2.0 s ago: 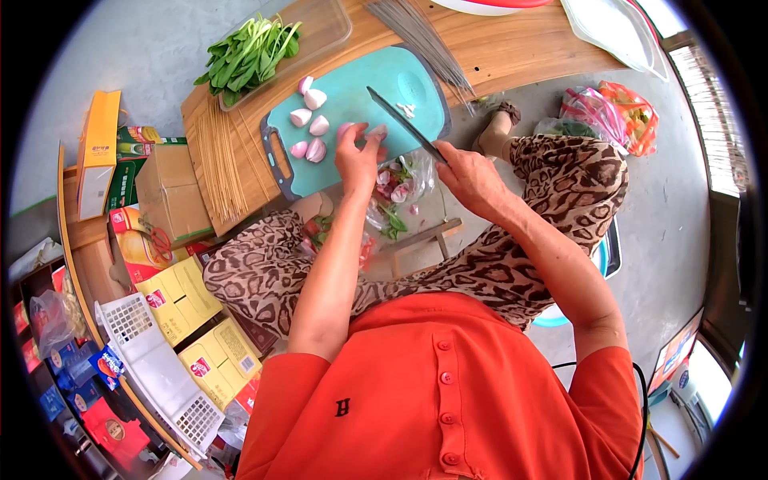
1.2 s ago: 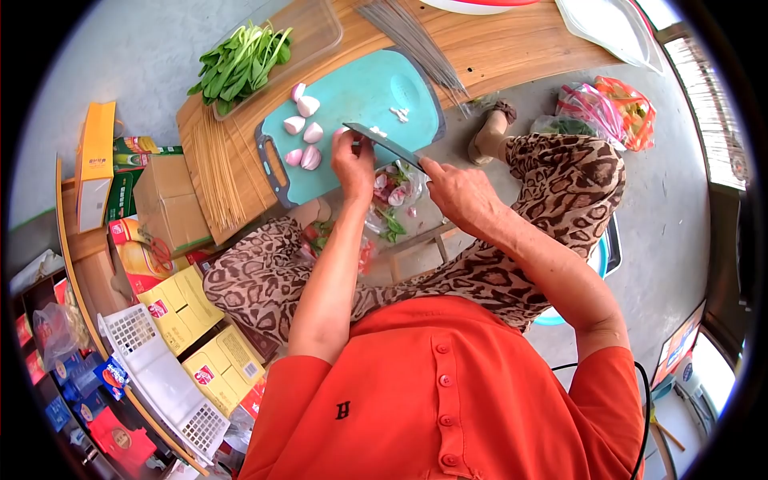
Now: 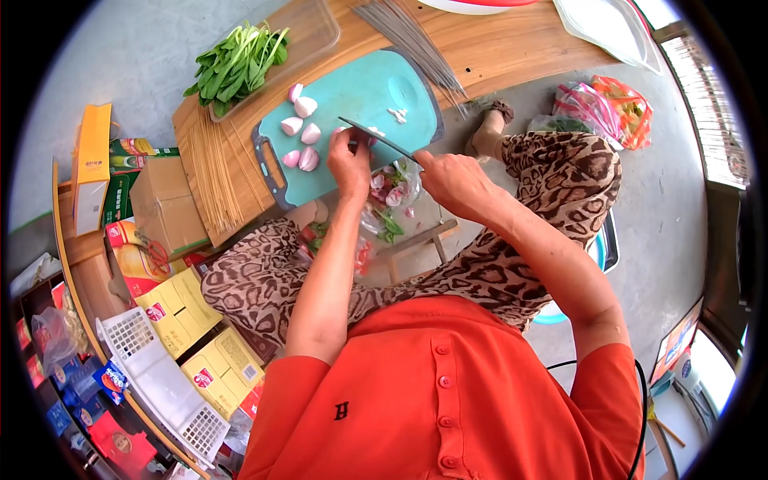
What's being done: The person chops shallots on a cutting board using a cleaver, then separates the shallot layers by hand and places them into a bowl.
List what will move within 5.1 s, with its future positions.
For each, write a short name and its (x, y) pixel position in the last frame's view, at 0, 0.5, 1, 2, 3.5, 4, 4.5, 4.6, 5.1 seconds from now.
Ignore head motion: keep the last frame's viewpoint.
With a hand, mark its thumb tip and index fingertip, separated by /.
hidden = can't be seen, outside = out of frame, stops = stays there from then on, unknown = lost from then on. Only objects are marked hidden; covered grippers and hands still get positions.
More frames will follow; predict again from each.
cleaver with wooden handle: (378, 138) (376, 138) (390, 115) (353, 120) (402, 129) (396, 139) (393, 136) (395, 134) (405, 127)
purple shallot wedge: (359, 142) (362, 140) (340, 119) stops
pale shallot wedge: (294, 92) (294, 92) (294, 92) (294, 92) hidden (295, 89) (289, 80) (285, 77) (316, 78)
left hand: (364, 138)/(361, 138) (369, 140)/(360, 132) (340, 124)/(332, 112) (339, 128)/(336, 116) (319, 93)/(324, 85) (296, 93)/(286, 87) (288, 83)/(288, 71) (285, 83)/(286, 67) (318, 91)/(314, 69)
right hand: (429, 173)/(429, 164) (426, 167)/(425, 166) (430, 154)/(431, 138) (394, 147)/(397, 145) (464, 156)/(443, 134) (437, 172)/(428, 171) (433, 168)/(425, 168) (433, 165)/(422, 163) (439, 160)/(427, 152)

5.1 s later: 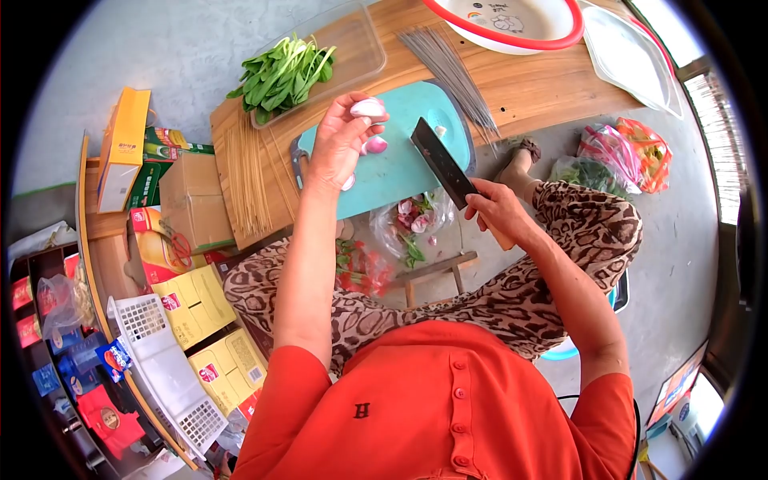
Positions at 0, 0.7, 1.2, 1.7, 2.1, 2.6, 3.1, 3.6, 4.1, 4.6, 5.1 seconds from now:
cleaver with wooden handle: (443, 162) (443, 165) (437, 164) (434, 164) stops
pale shallot wedge: (368, 108) (405, 153) (395, 158) stops
striped shallot wedge: (348, 181) (348, 181) (348, 181) (345, 178) (355, 172) (354, 169) (364, 172) (371, 174) (361, 175) stops
left hand: (368, 119)/(365, 96) (402, 157)/(402, 140) (306, 168)/(305, 162) (343, 178)/(339, 181) (360, 176)/(347, 167) (347, 170)/(352, 160) (361, 175)/(359, 152) (371, 179)/(364, 163) (331, 164)/(320, 168) (333, 175)/(323, 165) (340, 176)/(331, 163)

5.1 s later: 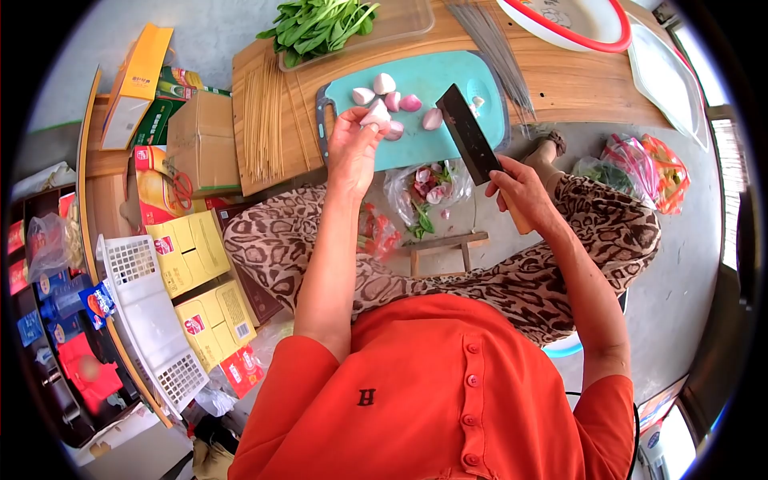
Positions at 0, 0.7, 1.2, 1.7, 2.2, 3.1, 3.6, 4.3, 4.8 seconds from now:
cleaver with wooden handle: (468, 133) (481, 82) (494, 107) (521, 125) (506, 134) (478, 231) (490, 202) (494, 58) (495, 62)
pale shallot wedge: (432, 119) (432, 119) (432, 119) (421, 84) (416, 90) stops
small shallot wedge: (374, 119) (388, 154) (359, 138) stops
bunch of shallot trimmings: (476, 104) (476, 104) (476, 104) (476, 104) (492, 105) (465, 211) hidden hidden hidden
left hand: (375, 124)/(366, 110) (386, 156)/(380, 147) (357, 143)/(353, 127) (433, 123)/(431, 102) (496, 126)/(463, 86) (476, 205)/(468, 187) (429, 187)/(430, 181) (438, 227)/(441, 215) (426, 222)/(432, 209)
right hand: (495, 173)/(483, 165) (506, 129)/(504, 102) (547, 147)/(531, 118) (535, 164)/(530, 163) (513, 174)/(509, 174) (493, 245)/(493, 249) (519, 239)/(516, 247) (506, 103)/(507, 84) (540, 210)/(528, 177)

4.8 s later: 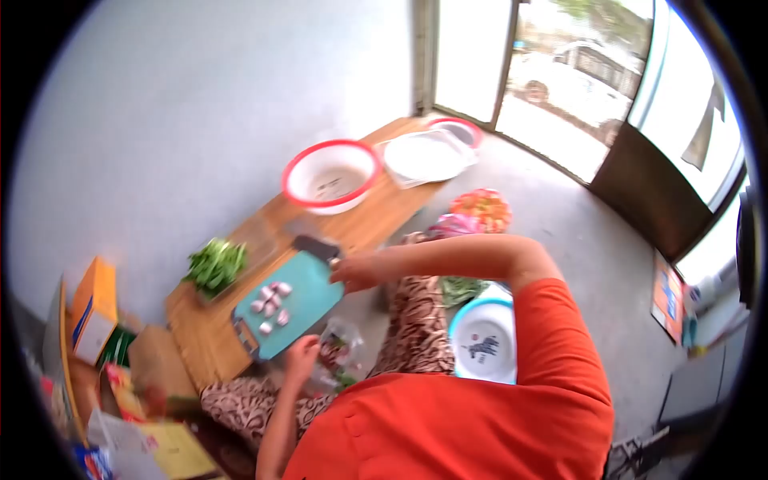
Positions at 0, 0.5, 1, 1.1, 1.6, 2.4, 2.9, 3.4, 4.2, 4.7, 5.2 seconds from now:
small shallot wedge: (265, 328) (265, 328) (267, 325) (267, 324) (276, 299) (290, 295) (287, 295) (289, 296) (292, 297) (284, 298) (283, 304)
thin shallot layer: hidden hidden hidden hidden hidden hidden (295, 293) (313, 283) (307, 281) stops
left hand: (317, 345)/(317, 338) (283, 336)/(281, 332) (271, 328)/(259, 320) (271, 328)/(261, 320) (286, 304)/(272, 293) (294, 301)/(284, 291) (284, 296)/(282, 289) (284, 306)/(278, 297) (299, 304)/(289, 294) (279, 299)/(284, 294) (299, 305)/(290, 292)
right hand: (351, 291)/(337, 283) (326, 316)/(317, 313) (302, 311)/(300, 313) (299, 310)/(296, 313) (291, 291)/(289, 295) (297, 293)/(291, 289) (300, 292)/(293, 290) (317, 283)/(316, 275) (297, 297)/(293, 294) stops

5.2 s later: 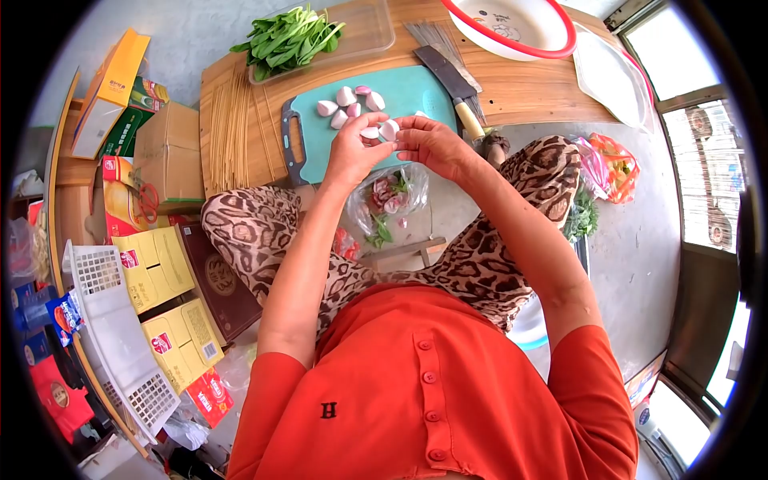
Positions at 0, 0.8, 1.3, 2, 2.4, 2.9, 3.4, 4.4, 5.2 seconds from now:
white bowl with red rim: (509, 23) (509, 23) (509, 23) (509, 23) (509, 23) (513, 12) (534, 60) (525, 75) (525, 75)
striped shallot wedge: hidden hidden (354, 137) (354, 137) (354, 137) (354, 137) (354, 137) (354, 137) (391, 118)
small shallot wedge: (370, 132) (390, 132) (402, 132) (411, 125) (409, 142) (390, 147) (446, 80) (534, 114) (534, 114)
thin shallot layer: (420, 114) (420, 114) (420, 114) (424, 116) (412, 119) (394, 124) (443, 56) (520, 48) (520, 48)
left hand: (393, 146)/(388, 120) (393, 139)/(397, 120) (393, 128)/(404, 129) (415, 112)/(415, 113) (396, 115)/(409, 115) (375, 122)/(392, 125) (411, 54)/(428, 56) (330, 118)/(328, 113) (385, 116)/(386, 113)
right hand: (400, 132)/(392, 126) (401, 137)/(399, 127) (426, 135)/(426, 128) (428, 119)/(419, 114) (424, 116)/(413, 106) (532, 47)/(524, 50) (560, 120)/(549, 119) (468, 107)/(456, 110) (408, 129)/(403, 107)

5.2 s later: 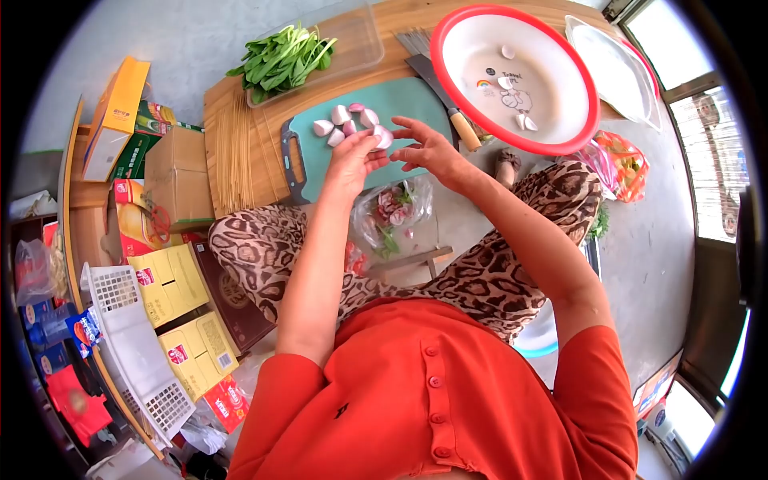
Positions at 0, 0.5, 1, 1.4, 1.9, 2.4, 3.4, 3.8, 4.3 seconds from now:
striped shallot wedge: (382, 137) (395, 127) (397, 131) (397, 137) (396, 138) (400, 136) (399, 140) (397, 142) (398, 136)
left hand: (376, 135)/(378, 132) (392, 141)/(383, 108) (391, 142)/(386, 116) (360, 128)/(373, 120) (399, 143)/(390, 126) (401, 144)/(395, 129) (404, 144)/(397, 134) (370, 136)/(387, 130) (382, 136)/(398, 124)
right hand: (397, 148)/(393, 125) (399, 139)/(393, 117) (399, 145)/(395, 121) (402, 147)/(392, 126) (402, 152)/(392, 130) (409, 141)/(395, 130) (409, 145)/(399, 132) (417, 143)/(402, 132) (407, 140)/(405, 124)

